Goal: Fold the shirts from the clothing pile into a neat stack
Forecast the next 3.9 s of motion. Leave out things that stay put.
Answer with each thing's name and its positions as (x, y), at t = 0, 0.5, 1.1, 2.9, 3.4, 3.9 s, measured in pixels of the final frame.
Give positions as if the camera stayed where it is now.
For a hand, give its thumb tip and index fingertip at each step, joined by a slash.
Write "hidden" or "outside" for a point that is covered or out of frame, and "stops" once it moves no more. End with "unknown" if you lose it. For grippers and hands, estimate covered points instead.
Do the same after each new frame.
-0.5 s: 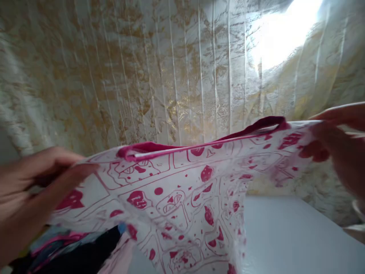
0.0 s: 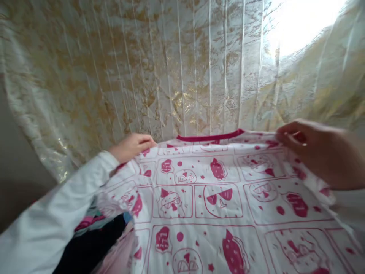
white T-shirt with pink cartoon print: (225, 221) (210, 236) (209, 241) (204, 231) (206, 233) (206, 234)
left hand: (154, 146)/(151, 152) (184, 212)/(185, 202) (188, 218)/(184, 203) unknown
right hand: (269, 172)/(263, 164) (251, 213)/(249, 203) (259, 213)/(263, 219) (182, 205)/(180, 195) (217, 227)/(217, 209) (216, 227)/(217, 209)

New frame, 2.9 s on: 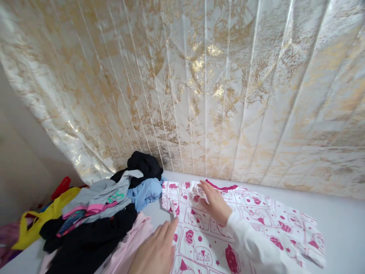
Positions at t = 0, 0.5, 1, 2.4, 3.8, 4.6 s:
white T-shirt with pink cartoon print: (228, 236) (231, 237) (231, 238) (231, 238) (229, 235) (234, 245)
right hand: (200, 200)/(196, 188) (243, 229)/(242, 207) (243, 229)/(242, 207) (188, 220)/(179, 204) (250, 218)/(252, 202) (273, 242)/(267, 214)

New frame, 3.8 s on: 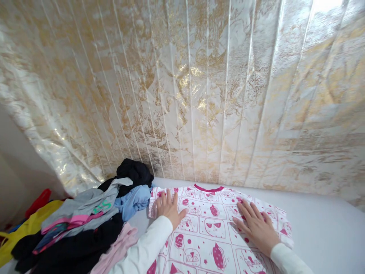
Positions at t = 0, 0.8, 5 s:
white T-shirt with pink cartoon print: (216, 236) (219, 244) (226, 240)
left hand: (186, 208)/(177, 191) (197, 220)/(195, 198) (212, 271)/(213, 240)
right hand: (235, 218)/(237, 203) (253, 238)/(248, 212) (204, 205)/(204, 191)

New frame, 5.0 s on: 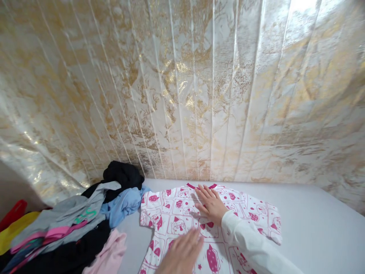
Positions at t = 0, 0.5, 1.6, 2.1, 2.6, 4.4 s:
left hand: (203, 270)/(205, 239) (196, 206)/(191, 189) (230, 232)/(237, 216) (269, 225)/(269, 212) (230, 217)/(229, 200) unknown
right hand: (195, 205)/(195, 190) (225, 199)/(231, 188) outside/(259, 242) unknown

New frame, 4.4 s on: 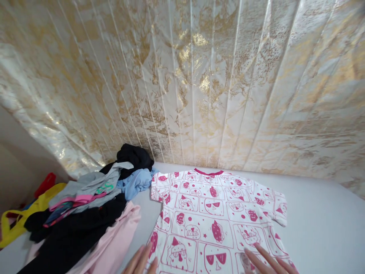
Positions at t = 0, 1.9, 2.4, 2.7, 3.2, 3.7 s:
white T-shirt with pink cartoon print: (216, 225) (218, 217) (221, 219) (222, 221) (226, 217) (222, 219)

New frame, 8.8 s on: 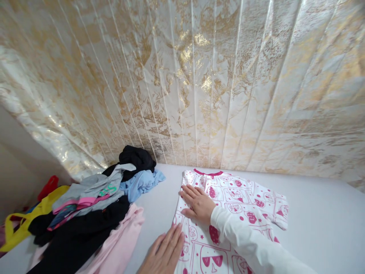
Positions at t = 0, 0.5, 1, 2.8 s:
white T-shirt with pink cartoon print: (224, 225) (221, 223) (220, 220) (211, 220)
left hand: (175, 255)/(186, 237) (199, 213)/(199, 196) (190, 181)/(190, 182) unknown
right hand: (181, 212)/(179, 193) (211, 186)/(208, 174) (216, 197)/(208, 184) (179, 166)/(179, 166)

